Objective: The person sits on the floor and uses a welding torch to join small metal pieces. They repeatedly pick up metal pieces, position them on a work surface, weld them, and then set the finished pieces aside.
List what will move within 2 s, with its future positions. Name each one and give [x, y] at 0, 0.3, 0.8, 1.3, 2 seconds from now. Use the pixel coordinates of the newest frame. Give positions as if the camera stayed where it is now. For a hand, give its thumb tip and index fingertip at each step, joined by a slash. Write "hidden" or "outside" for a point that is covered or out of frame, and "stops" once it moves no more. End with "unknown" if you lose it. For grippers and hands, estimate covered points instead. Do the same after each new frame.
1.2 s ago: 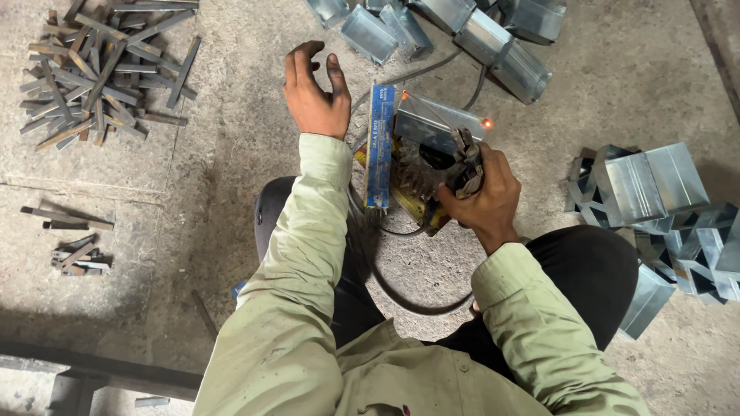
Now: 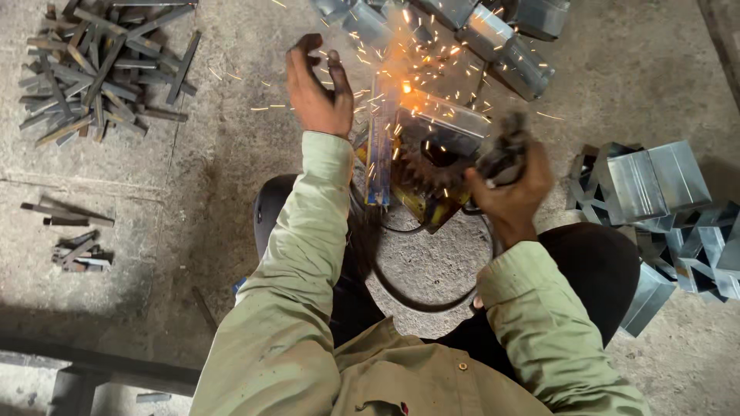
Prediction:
welding electrode holder with rod: [504, 155] [557, 170] [580, 191] [574, 196] [548, 204]
galvanized metal channel piece: [444, 124] [455, 127] [443, 125] [448, 115] [441, 106]
left hand: [336, 57]/[320, 38] [444, 138]/[460, 86] [435, 156]/[434, 137] [423, 107]/[428, 103] [425, 138]/[432, 123]
right hand: [475, 167]/[509, 141] [523, 173]/[576, 149] [543, 195]/[597, 173] [535, 200]/[592, 175] [520, 213]/[567, 181]

